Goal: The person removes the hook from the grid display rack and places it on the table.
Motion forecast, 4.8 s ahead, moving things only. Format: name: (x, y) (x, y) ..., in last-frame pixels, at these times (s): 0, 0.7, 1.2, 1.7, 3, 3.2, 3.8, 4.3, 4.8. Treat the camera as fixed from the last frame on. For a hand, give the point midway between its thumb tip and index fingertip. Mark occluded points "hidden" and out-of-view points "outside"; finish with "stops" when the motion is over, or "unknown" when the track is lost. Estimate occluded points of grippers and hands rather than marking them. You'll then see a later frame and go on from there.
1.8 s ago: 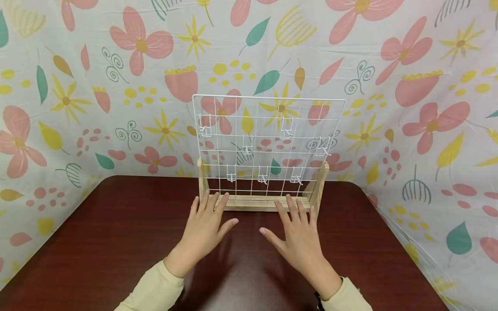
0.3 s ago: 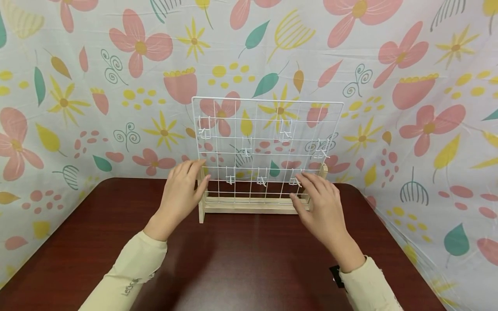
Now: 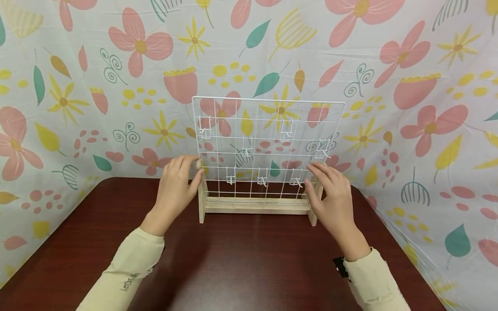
right hand: (314, 174) (335, 159) (337, 156) (337, 154) (333, 153) (333, 153) (332, 152) (332, 150) (337, 152)

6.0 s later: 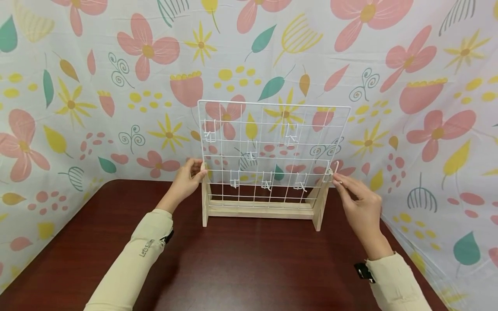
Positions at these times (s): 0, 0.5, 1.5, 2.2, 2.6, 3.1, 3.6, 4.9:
white wire hook: (331, 172) (328, 180) (321, 197) (316, 208) (314, 214) (311, 220) (308, 225) (295, 232)
right hand: (342, 179) (340, 189) (335, 209) (329, 219) (327, 224) (325, 230) (322, 234) (309, 240)

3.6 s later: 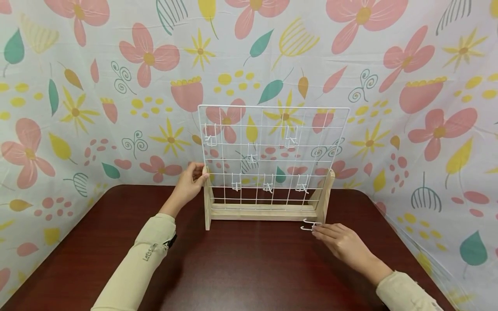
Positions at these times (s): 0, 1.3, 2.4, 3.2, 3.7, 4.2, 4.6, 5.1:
white wire hook: (310, 226) (298, 234) (296, 236) (296, 239) stops
right hand: (324, 236) (311, 242) (307, 249) (304, 252) (305, 248) (306, 240) (306, 233) (307, 225)

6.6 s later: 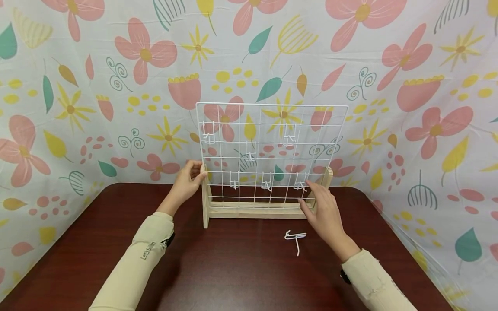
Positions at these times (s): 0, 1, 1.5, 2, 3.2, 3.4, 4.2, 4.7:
right hand: (311, 190) (311, 185) (311, 185) (311, 186) (308, 184) (308, 183) (309, 179) (310, 177)

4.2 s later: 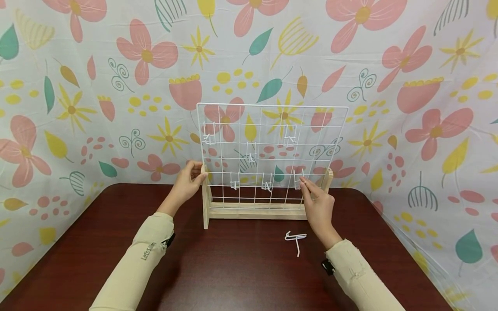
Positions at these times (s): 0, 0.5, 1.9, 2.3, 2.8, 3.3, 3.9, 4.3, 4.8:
white wire hook: (298, 179) (299, 176) (298, 177) (296, 181) (292, 187) (290, 193) (285, 199) (282, 203) (277, 209)
right hand: (310, 180) (311, 177) (308, 180) (306, 184) (304, 191) (301, 198) (296, 204) (293, 209) (289, 216)

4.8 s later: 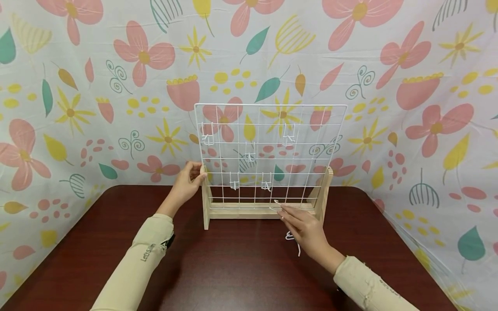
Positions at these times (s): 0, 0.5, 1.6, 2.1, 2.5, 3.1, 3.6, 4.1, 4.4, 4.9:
white wire hook: (277, 208) (275, 212) (271, 222) (272, 226) (272, 230) (272, 233) (272, 235) stops
right hand: (289, 216) (287, 219) (280, 229) (281, 234) (282, 238) (282, 241) (281, 245) (281, 249) stops

